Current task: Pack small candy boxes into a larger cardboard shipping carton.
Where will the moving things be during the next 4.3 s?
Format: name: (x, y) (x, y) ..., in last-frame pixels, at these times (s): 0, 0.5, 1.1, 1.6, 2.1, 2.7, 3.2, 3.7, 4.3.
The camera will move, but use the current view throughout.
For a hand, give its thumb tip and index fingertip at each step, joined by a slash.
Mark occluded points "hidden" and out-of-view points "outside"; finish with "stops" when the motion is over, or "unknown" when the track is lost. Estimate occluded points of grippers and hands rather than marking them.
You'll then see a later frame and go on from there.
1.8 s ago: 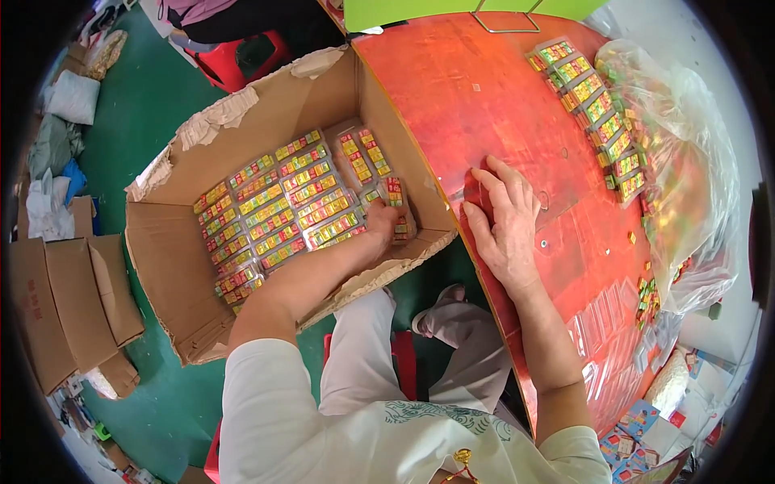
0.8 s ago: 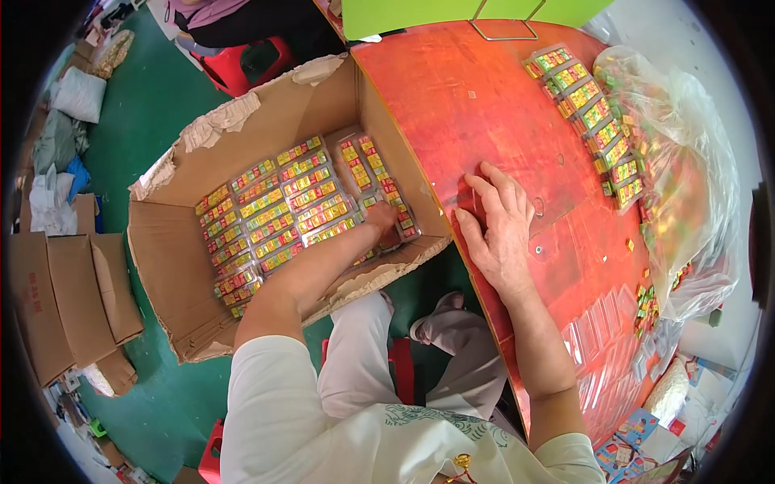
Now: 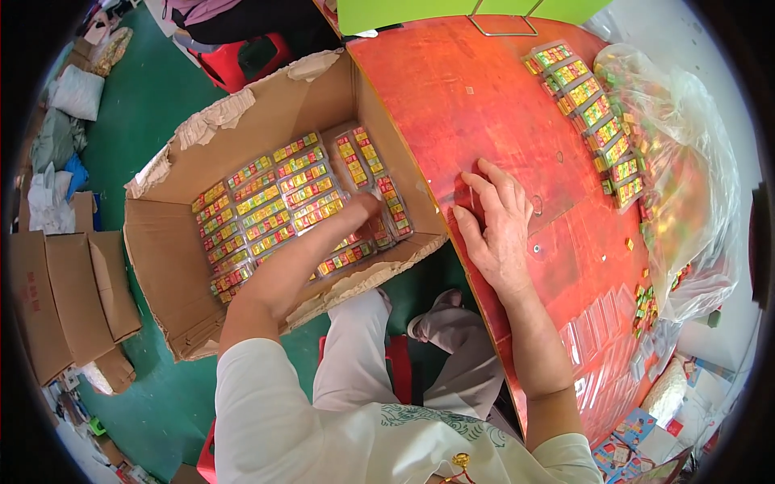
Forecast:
clear pack of colorful candies: (628, 190) (628, 190) (628, 190) (624, 193) (613, 207) (539, 304) (416, 352) (301, 171) (326, 194)
left hand: (384, 214)/(379, 223) (375, 196)/(378, 191) (484, 249)/(491, 233) (560, 271)/(567, 262) (551, 253)/(557, 241) (484, 324)/(463, 276) (422, 338)/(425, 296) (298, 191)/(298, 173) (326, 203)/(331, 183)

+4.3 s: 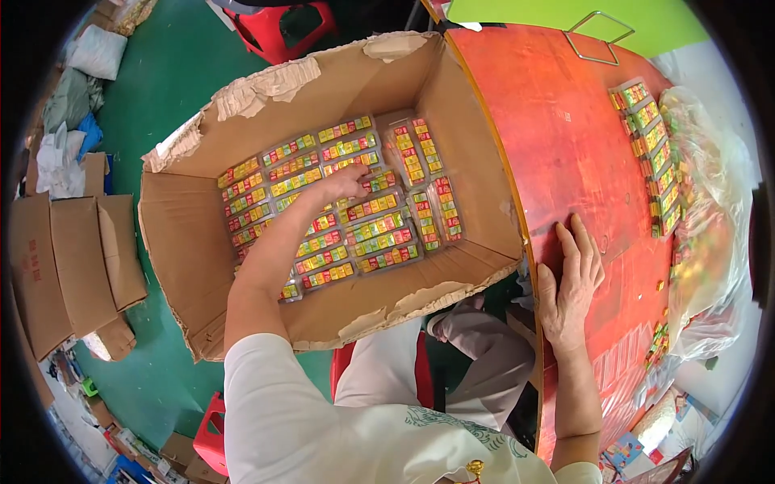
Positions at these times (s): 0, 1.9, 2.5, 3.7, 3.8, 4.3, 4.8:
clear pack of colorful candies: (670, 218) (641, 205) (627, 225) (513, 353) (501, 340) (351, 154) (353, 148)
left hand: (366, 196)/(372, 174) (352, 176)/(347, 149) (560, 338)/(583, 301) (506, 357)/(505, 316) (494, 346)/(497, 304) (344, 159)/(348, 141) (356, 177)/(361, 156)
right hand: (546, 268)/(565, 227) (669, 204)/(664, 209) (651, 215)/(649, 209) (539, 320)/(543, 289) (528, 300)/(528, 263) (523, 252)/(550, 204) (528, 260)/(549, 204)

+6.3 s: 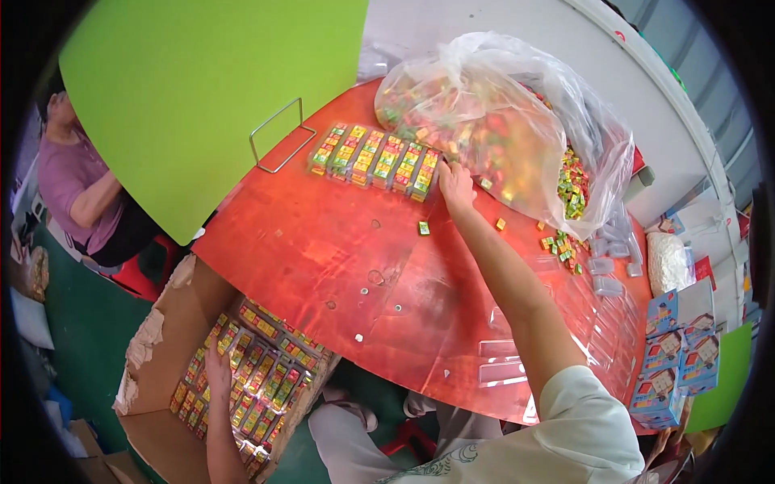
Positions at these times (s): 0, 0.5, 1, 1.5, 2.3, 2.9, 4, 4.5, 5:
clear pack of colorful candies: (425, 174) (422, 181) (408, 225) (368, 280) (312, 361) (211, 344) (237, 340) (237, 339) (239, 347)
left hand: (224, 355)/(213, 336) (261, 388)/(248, 364) (384, 285)/(367, 256) (316, 327)/(281, 312) (330, 373)/(311, 344) (216, 356)/(207, 341) (239, 344)/(235, 337) (239, 344)/(233, 336) (240, 347)/(225, 332)
right hand: (441, 161)/(448, 163) (430, 156)/(440, 161) (415, 190)/(428, 195) (366, 239)/(380, 233) (296, 318)/(301, 301) (300, 321)/(279, 289) (307, 324)/(282, 291) (306, 325)/(281, 293) (290, 329)/(274, 297)

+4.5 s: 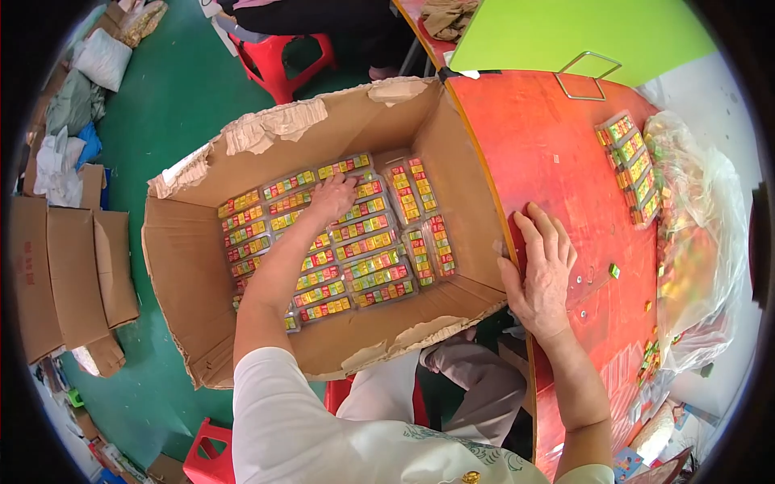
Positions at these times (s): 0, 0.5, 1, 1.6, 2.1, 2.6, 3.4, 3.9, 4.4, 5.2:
clear pack of colorful candies: (647, 208) (647, 208) (647, 208) (629, 214) (594, 247) (540, 316) (346, 168) (353, 173) (355, 175) (353, 184)
left hand: (355, 196)/(353, 183) (352, 199)/(346, 172) (375, 234)/(378, 199) (528, 310)/(544, 277) (517, 286)/(493, 244) (522, 308)/(515, 285) (332, 185)/(333, 169) (342, 183)/(347, 168) (344, 181)/(353, 167) (337, 184)/(338, 165)
right hand: (509, 262)/(522, 216) (498, 256)/(517, 215) (652, 200)/(645, 206) (640, 192)/(635, 199) (600, 201)/(600, 210) (538, 244)/(545, 234) (603, 254)/(617, 230) (608, 258)/(619, 233) (608, 257)/(618, 232) (597, 250)/(609, 228)

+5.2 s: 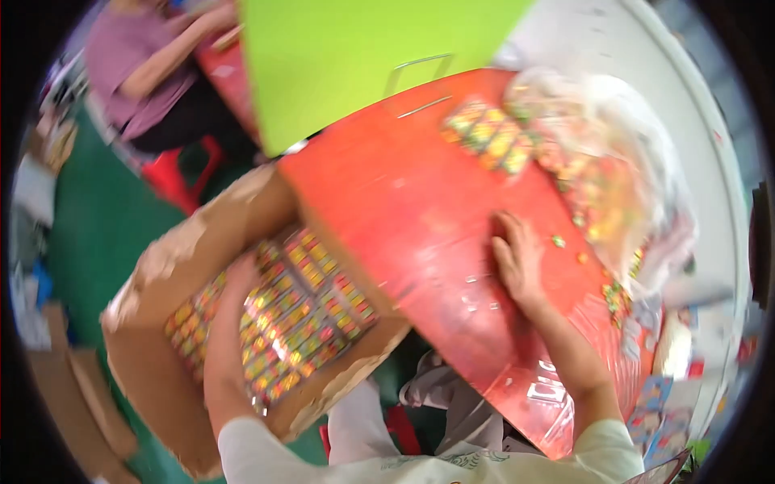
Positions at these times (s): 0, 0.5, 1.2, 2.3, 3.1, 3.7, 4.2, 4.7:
clear pack of colorful candies: (515, 156) (515, 156) (502, 194) (340, 323) (254, 251) stops
left hand: (259, 271)/(254, 253) (246, 274)/(249, 250) (325, 311)/(314, 274) (345, 328)/(340, 296) (249, 264)/(245, 244) (249, 257)/(243, 247) stops
right hand: (499, 241)/(504, 215) (535, 145)/(538, 156) (513, 166)/(515, 171) (368, 262)/(375, 239) (383, 267)/(384, 227) (387, 271)/(386, 228) unknown

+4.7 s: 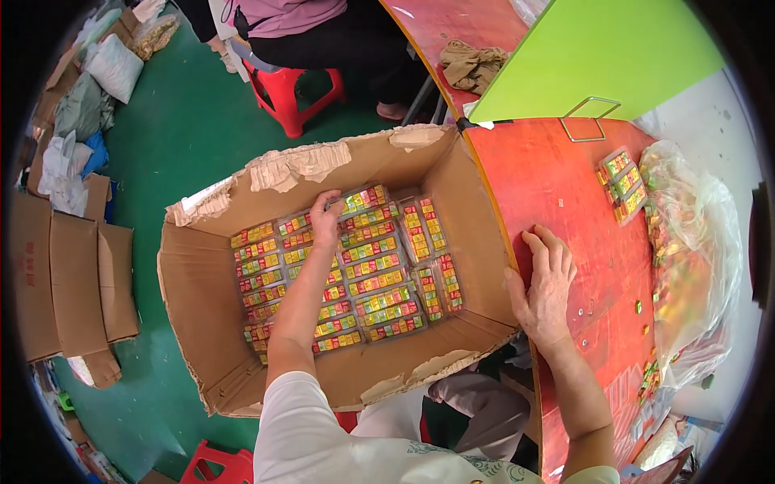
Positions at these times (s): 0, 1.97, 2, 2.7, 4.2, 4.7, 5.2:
left hand: (342, 202)/(340, 193) (341, 204)/(332, 198) (341, 205)/(332, 199) (339, 218)/(331, 201) (323, 223)/(315, 203) (443, 437)/(452, 431) (426, 413)/(422, 416)
right hand: (516, 276)/(530, 236) (383, 196)/(397, 192) (383, 196)/(398, 193) (382, 193)/(392, 196) (531, 263)/(518, 242) outside/(518, 479) (526, 472)/(557, 470)

